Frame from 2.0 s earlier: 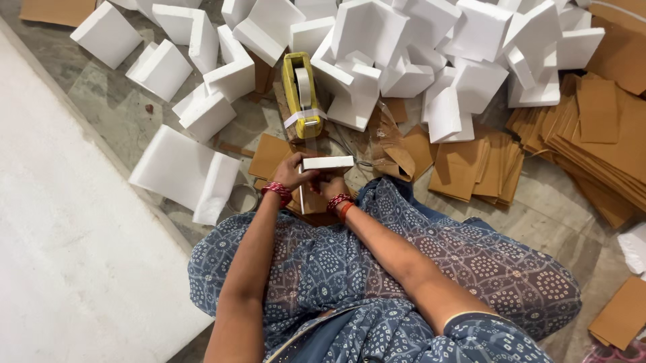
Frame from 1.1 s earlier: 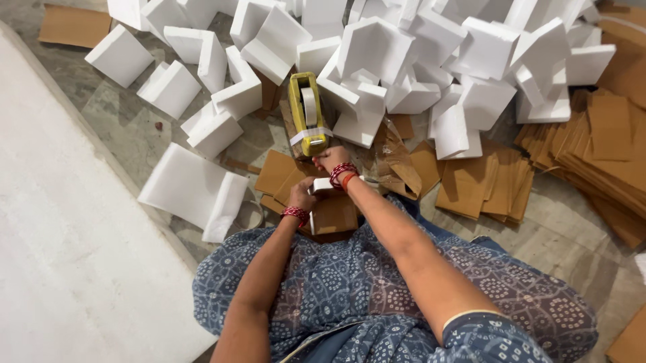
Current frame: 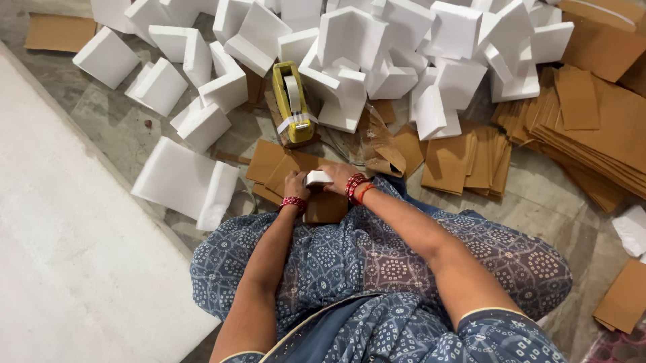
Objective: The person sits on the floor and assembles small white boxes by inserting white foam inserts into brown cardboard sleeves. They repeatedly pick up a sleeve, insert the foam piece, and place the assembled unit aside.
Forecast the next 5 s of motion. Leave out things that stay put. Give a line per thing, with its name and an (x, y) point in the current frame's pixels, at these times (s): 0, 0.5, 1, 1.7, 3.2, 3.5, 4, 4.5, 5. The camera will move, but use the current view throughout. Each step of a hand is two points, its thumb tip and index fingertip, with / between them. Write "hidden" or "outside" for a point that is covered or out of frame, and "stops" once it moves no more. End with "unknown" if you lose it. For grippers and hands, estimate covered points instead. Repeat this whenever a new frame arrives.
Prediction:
white foam corner with brown cardboard cover: (323, 192) (323, 176) (317, 174) (326, 181) (327, 176) (327, 173) (331, 176) (326, 179) (333, 184)
left hand: (308, 184)/(309, 171) (305, 173)/(306, 155) (309, 172)/(306, 157) (314, 174)/(309, 161) (312, 176)/(314, 156) (312, 177)/(309, 159) (317, 171)/(306, 158) (306, 174)/(303, 166) (311, 176)/(310, 169)
right hand: (322, 194)/(317, 171) (325, 128)/(325, 121) (318, 150)/(317, 156) (323, 200)/(317, 199) (323, 195)/(319, 192) (319, 189)/(318, 187) (313, 183)/(311, 175) (324, 143)/(324, 145) (306, 132)/(308, 138)

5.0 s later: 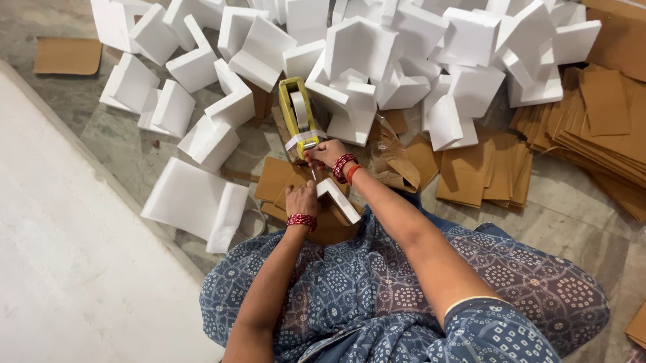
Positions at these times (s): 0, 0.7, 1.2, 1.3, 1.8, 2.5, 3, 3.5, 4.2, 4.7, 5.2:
white foam corner with brown cardboard cover: (335, 204) (324, 210) (331, 215) (330, 215) (333, 216) (331, 214) (325, 202) hidden hidden hidden hidden
white foam corner piece: (443, 121) (443, 121) (443, 121) (443, 121) (443, 121) (443, 121) (443, 121) (443, 121) (428, 128) (370, 184) (321, 172)
brown cardboard sheet: hidden hidden hidden hidden (323, 207) (323, 207) (323, 207) (323, 207) (323, 207) (318, 196) (283, 184)
left hand: (312, 196)/(311, 190) (330, 223)/(328, 208) (333, 229)/(342, 219) (334, 230)/(343, 220) (336, 234)/(341, 222) (329, 223)/(330, 206) (298, 205)/(277, 186) (295, 199)/(285, 186) (293, 194)/(280, 180) (297, 192)/(286, 182) (274, 200)/(261, 199)
right hand: (306, 151)/(308, 156) (320, 187)/(330, 177) (335, 205)/(337, 175) (335, 217)/(336, 184) (339, 181)/(356, 160) (334, 206)/(333, 202) (333, 199)/(332, 196) unknown

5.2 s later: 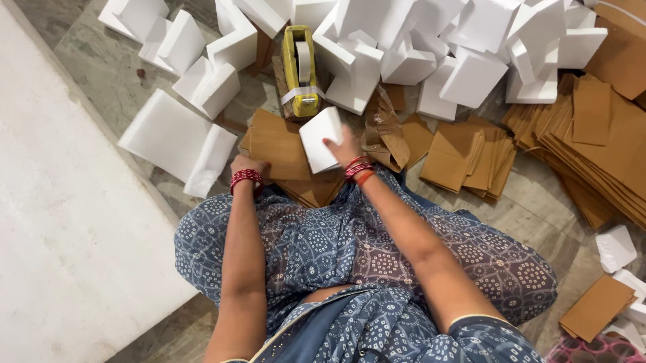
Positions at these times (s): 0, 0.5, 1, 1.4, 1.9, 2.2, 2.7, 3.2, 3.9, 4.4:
white foam corner piece: (322, 139) (316, 147) (310, 150) (314, 148) (311, 150) (308, 147) (314, 154) (311, 156) (316, 159) (316, 161)
brown cardboard sheet: (278, 147) (275, 153) (284, 163) (295, 145) hidden hidden hidden hidden hidden hidden
brown cardboard sheet: (448, 157) (448, 157) (448, 157) (448, 157) (448, 157) (448, 157) (448, 157) (442, 149) (444, 150) (432, 149)
left hand: (267, 162)/(252, 160) (266, 162)/(255, 154) (283, 165)/(276, 154) (306, 177)/(297, 166) (306, 167)/(282, 129) (302, 162)/(281, 129) (305, 158)/(288, 132) (300, 155)/(295, 130) (299, 152)/(302, 132) (297, 148)/(308, 129)
right hand: (324, 141)/(336, 129) (309, 156)/(323, 136) (287, 154)/(307, 140) (295, 148)/(303, 139) (298, 150)/(300, 140) (292, 152)/(295, 145) (427, 149)/(451, 131) (430, 163)/(459, 147) (417, 161)/(441, 147) (432, 153)/(440, 153)

